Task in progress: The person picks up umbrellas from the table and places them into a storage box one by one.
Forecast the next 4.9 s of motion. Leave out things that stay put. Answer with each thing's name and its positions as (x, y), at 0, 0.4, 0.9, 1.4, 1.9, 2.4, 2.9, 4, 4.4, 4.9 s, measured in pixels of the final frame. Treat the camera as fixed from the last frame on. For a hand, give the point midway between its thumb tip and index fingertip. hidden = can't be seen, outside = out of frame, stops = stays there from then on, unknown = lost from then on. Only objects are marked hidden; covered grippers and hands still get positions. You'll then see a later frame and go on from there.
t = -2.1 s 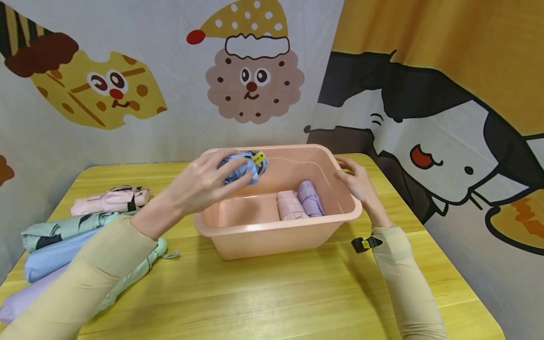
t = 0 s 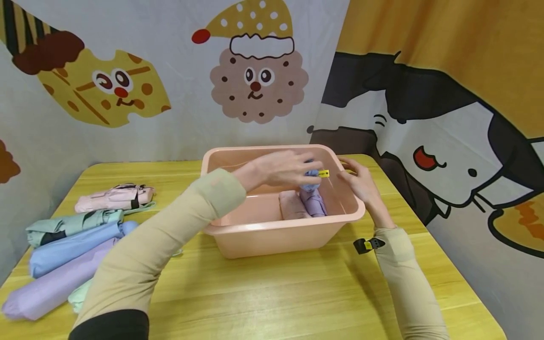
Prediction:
blue and black folded umbrella: (309, 178) (306, 177) (300, 188) (289, 197) (260, 203) stops
mint green folded umbrella: (146, 267) (146, 267) (146, 267) (146, 267) (146, 267) (146, 267) (146, 267) (133, 273) stops
left hand: (314, 181) (309, 181) (300, 189) (294, 203) (299, 182) (272, 149) (202, 166) (168, 251) stops

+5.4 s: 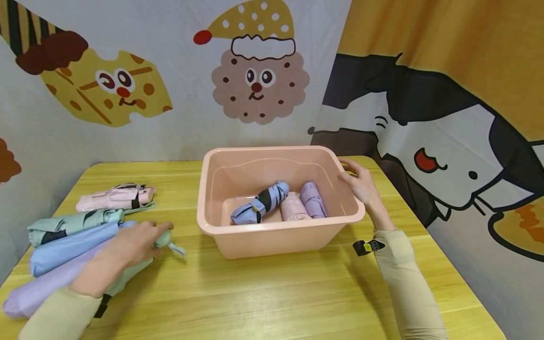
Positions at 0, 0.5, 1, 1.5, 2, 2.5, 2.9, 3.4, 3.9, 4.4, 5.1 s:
mint green folded umbrella: (133, 267) (129, 259) (137, 250) (145, 238) (152, 225) (154, 205) (152, 187) (165, 162) (208, 151) (248, 146) (285, 155)
left hand: (167, 242) (159, 223) (157, 210) (156, 206) (159, 204) (153, 197) (156, 186) (173, 162) (215, 153) (255, 150) (286, 158)

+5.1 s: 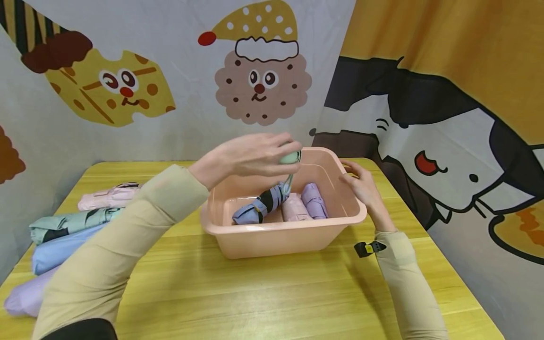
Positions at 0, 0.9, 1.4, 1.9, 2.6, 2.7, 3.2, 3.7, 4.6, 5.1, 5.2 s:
mint green folded umbrella: (290, 155) (314, 185) (310, 194) (299, 197) (291, 197) (289, 197) (284, 197) (278, 206) stops
left hand: (290, 158) (318, 188) (313, 195) (305, 197) (278, 198) (275, 199) (266, 206) (274, 201) (199, 151) (160, 179) (155, 184)

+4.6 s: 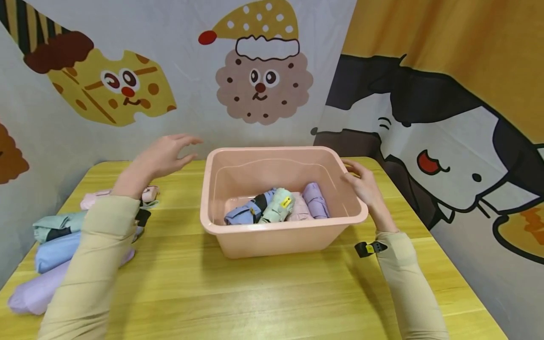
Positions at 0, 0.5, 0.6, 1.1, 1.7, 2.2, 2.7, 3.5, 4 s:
pink folded umbrella with black band: (107, 197) (107, 197) (107, 197) (125, 195) (123, 194) (126, 194) (140, 192) (151, 192) (159, 191)
left hand: (200, 151) (161, 179) (157, 184) (145, 195) (145, 196) (146, 197) (162, 196) (168, 197) (171, 198)

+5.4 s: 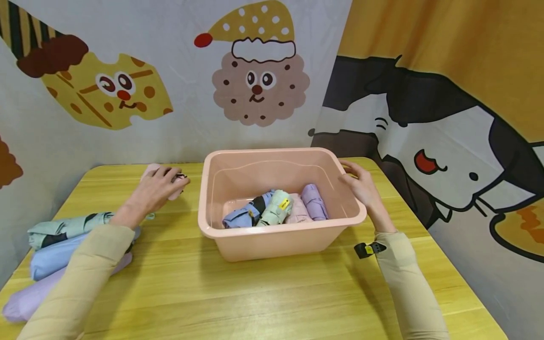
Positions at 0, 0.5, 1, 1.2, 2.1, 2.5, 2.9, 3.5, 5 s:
pink folded umbrella with black band: (165, 180) (168, 165) (177, 148) (188, 141) (231, 139) (254, 143) (277, 151) (294, 164) (300, 195)
left hand: (179, 186) (185, 171) (195, 163) (203, 160) (240, 156) (264, 162) (283, 174) (295, 184) (308, 198)

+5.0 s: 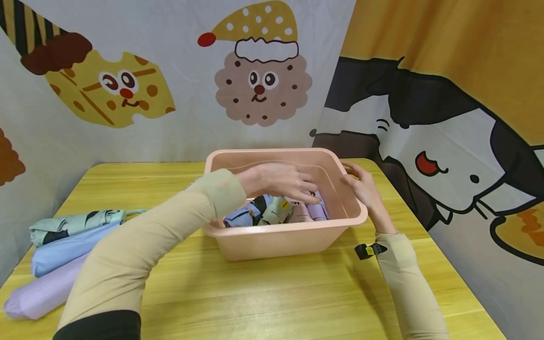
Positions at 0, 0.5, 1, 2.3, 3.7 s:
left hand: (310, 198) (305, 199) (305, 200) (280, 178) unknown

